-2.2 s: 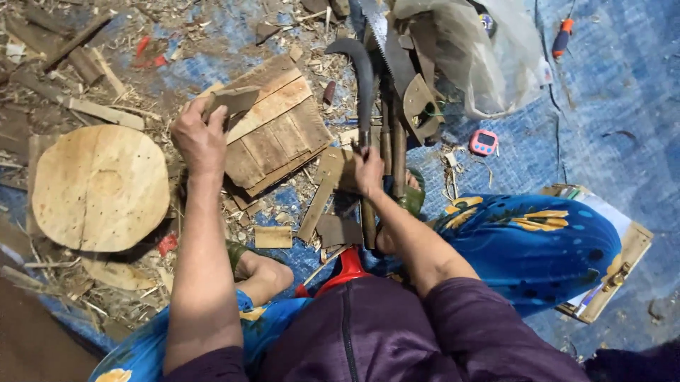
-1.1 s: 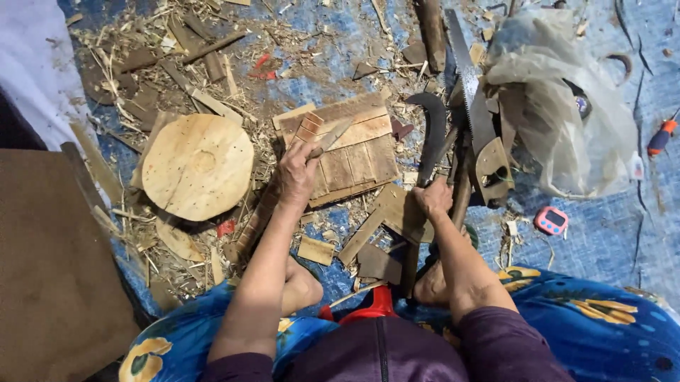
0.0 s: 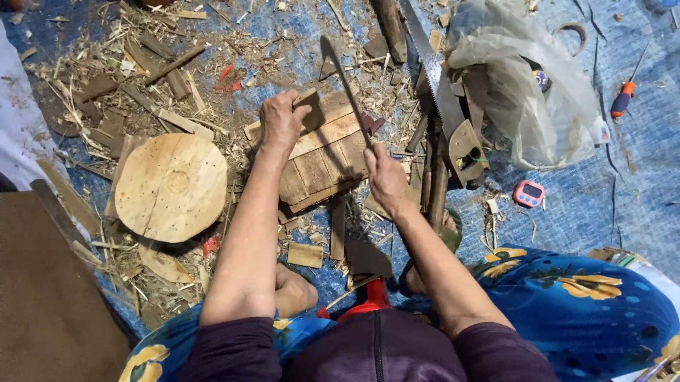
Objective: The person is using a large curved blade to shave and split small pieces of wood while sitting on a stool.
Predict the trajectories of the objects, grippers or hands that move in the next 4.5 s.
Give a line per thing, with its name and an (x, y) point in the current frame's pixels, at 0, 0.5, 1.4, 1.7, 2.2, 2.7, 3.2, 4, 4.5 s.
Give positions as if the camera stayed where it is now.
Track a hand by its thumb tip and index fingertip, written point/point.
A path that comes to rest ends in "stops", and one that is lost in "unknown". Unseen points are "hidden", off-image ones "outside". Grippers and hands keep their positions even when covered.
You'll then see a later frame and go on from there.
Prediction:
large curved billhook blade with long handle: (368, 141) (348, 145) (349, 146) (358, 133) (363, 160) (381, 151) (368, 138) (356, 153) (356, 143)
small flat rectangular wood piece: (308, 109) (308, 109) (310, 112) (312, 117) (343, 160) (354, 164) (319, 111) (315, 114) (313, 113)
left hand: (313, 110)/(303, 109) (313, 113)/(303, 114) (312, 117)/(303, 118) (316, 123)/(313, 122) (332, 187)/(321, 162) (356, 153)/(336, 141) (321, 111)/(314, 101) (317, 121)/(308, 114) (314, 117)/(306, 112)
right hand: (363, 154)/(369, 158) (344, 158)/(352, 164) (347, 157)/(352, 166) (354, 144)/(355, 153) (358, 167)/(357, 156) (378, 157)/(376, 171) (362, 147)/(367, 155) (347, 160)/(357, 164) (349, 154)/(358, 159)

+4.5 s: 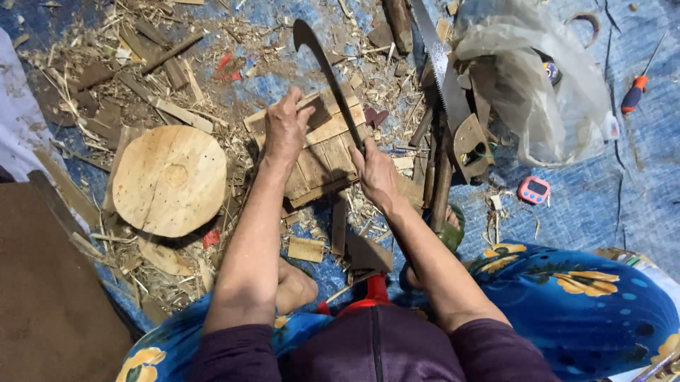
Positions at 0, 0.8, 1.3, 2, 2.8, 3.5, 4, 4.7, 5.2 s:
large curved billhook blade with long handle: (357, 141) (351, 154) (359, 142) (356, 141) (356, 138) (348, 142) stops
left hand: (313, 114)/(305, 109) (304, 133)/(299, 107) (311, 108)/(305, 110) (316, 105)/(308, 105) (311, 116)/(304, 118) stops
right hand: (349, 152)/(359, 157) (342, 159)/(350, 167) (352, 150)/(361, 158) (350, 150)/(360, 158) (346, 144)/(355, 150) (341, 148)/(347, 156) (336, 148)/(351, 155) stops

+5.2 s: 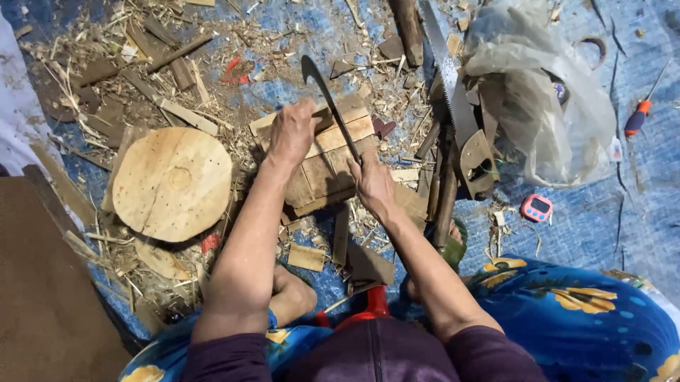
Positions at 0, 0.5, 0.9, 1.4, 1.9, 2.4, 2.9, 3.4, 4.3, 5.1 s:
large curved billhook blade with long handle: (354, 152) (367, 134) (355, 147) (356, 154) (357, 152) (364, 136) (366, 137) (390, 131) (395, 227) (364, 163)
small flat rectangular wood piece: (320, 117) (321, 116) (322, 115) (321, 115) (321, 114) (321, 113) (320, 116) (323, 139) (347, 277) (316, 124)
left hand: (324, 123)/(313, 122) (319, 128)/(314, 127) (323, 120)/(314, 120) (323, 118)/(317, 119) (325, 118)/(316, 118) (324, 121)/(315, 119) (320, 122)/(313, 123) (298, 140)/(288, 130) (351, 266)/(335, 259) (320, 127)/(310, 117)
right hand: (344, 161)/(355, 167) (356, 146)/(368, 152) (352, 154)/(356, 159) (345, 160)/(357, 165) (346, 158)/(358, 165) (350, 149)/(362, 155) (358, 142)/(365, 154) (373, 143)/(377, 135) (370, 243)/(375, 220) (366, 179)/(360, 161)

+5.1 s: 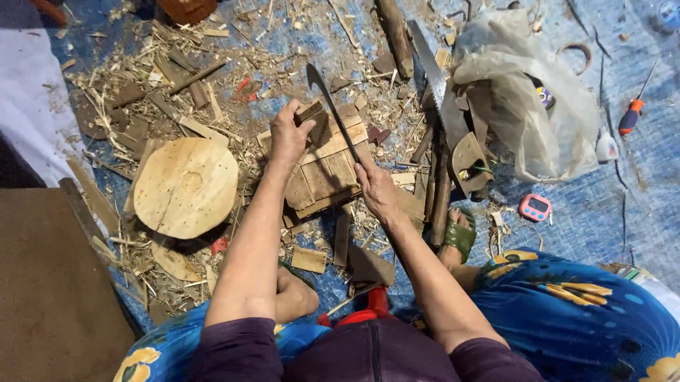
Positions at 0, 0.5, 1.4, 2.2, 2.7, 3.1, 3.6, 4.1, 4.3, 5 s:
large curved billhook blade with long handle: (355, 156) (355, 154) (353, 150) (349, 151) (350, 154) (350, 149) (363, 152) (357, 165) (373, 148) (356, 157)
small flat rectangular wood piece: (313, 122) (322, 128) (318, 128) (318, 127) (316, 125) (317, 125) (321, 138) (332, 145) (323, 134) (318, 124)
left hand: (317, 125)/(308, 115) (321, 133)/(314, 135) (322, 129)/(316, 129) (320, 131)/(316, 131) (319, 123)/(314, 122) (319, 128)/(314, 127) (332, 149)/(331, 131) (334, 155)/(310, 147) (327, 149)/(308, 130) (329, 139)/(321, 142)
right hand: (357, 170)/(352, 155) (352, 163)/(349, 147) (356, 162)/(353, 148) (348, 164)/(347, 153) (349, 164)/(346, 155) (351, 159)/(348, 153) (365, 162)/(361, 151) (357, 176)/(352, 167) (375, 159)/(373, 145) (354, 168)/(351, 160)

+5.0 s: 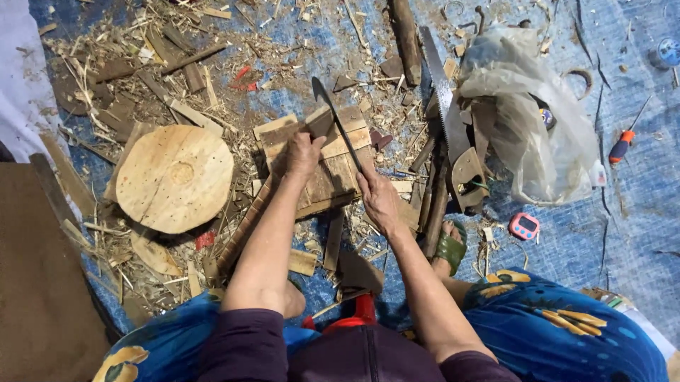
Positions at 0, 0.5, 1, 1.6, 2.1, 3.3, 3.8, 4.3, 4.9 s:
left hand: (329, 141)/(320, 143) (326, 138)/(318, 132) (319, 135)/(313, 127) (322, 137)/(319, 133) (319, 140)/(315, 137) (322, 140)/(314, 133) (320, 136)/(309, 132) (321, 137)/(311, 128) (323, 131)/(317, 129)

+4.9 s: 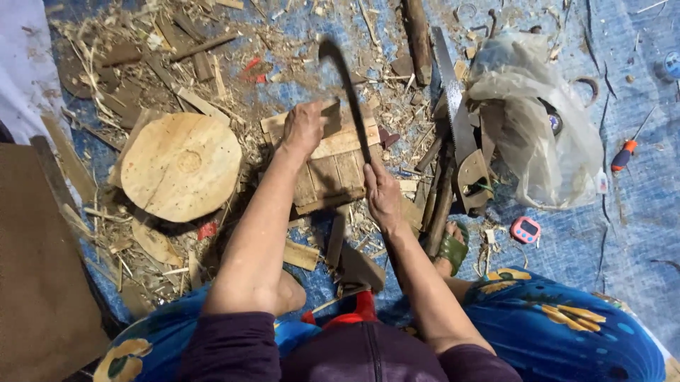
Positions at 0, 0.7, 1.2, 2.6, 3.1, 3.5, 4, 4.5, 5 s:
large curved billhook blade with long handle: (367, 156) (362, 160) (365, 159) (389, 160) (414, 158) (423, 154) (387, 157) (369, 162) (367, 168)
small flat rectangular wood piece: (328, 118) (331, 117) (331, 116) (308, 125) (368, 181) (370, 169) (336, 123) (329, 118) (329, 118)
left hand: (332, 122)/(326, 121) (335, 125)/(326, 121) (335, 123)/(326, 117) (298, 145)/(288, 141) (356, 204)/(351, 194) (344, 192)/(354, 187) (335, 128)/(334, 116) (328, 122)/(327, 116) (330, 120)/(330, 115)
right hand: (360, 167)/(361, 154) (357, 172)/(355, 160) (360, 169)/(358, 159) (375, 172)/(388, 154) (402, 171)/(408, 141) (412, 159)/(417, 137) (380, 172)/(388, 138) (363, 172)/(360, 150) (359, 174)/(359, 155)

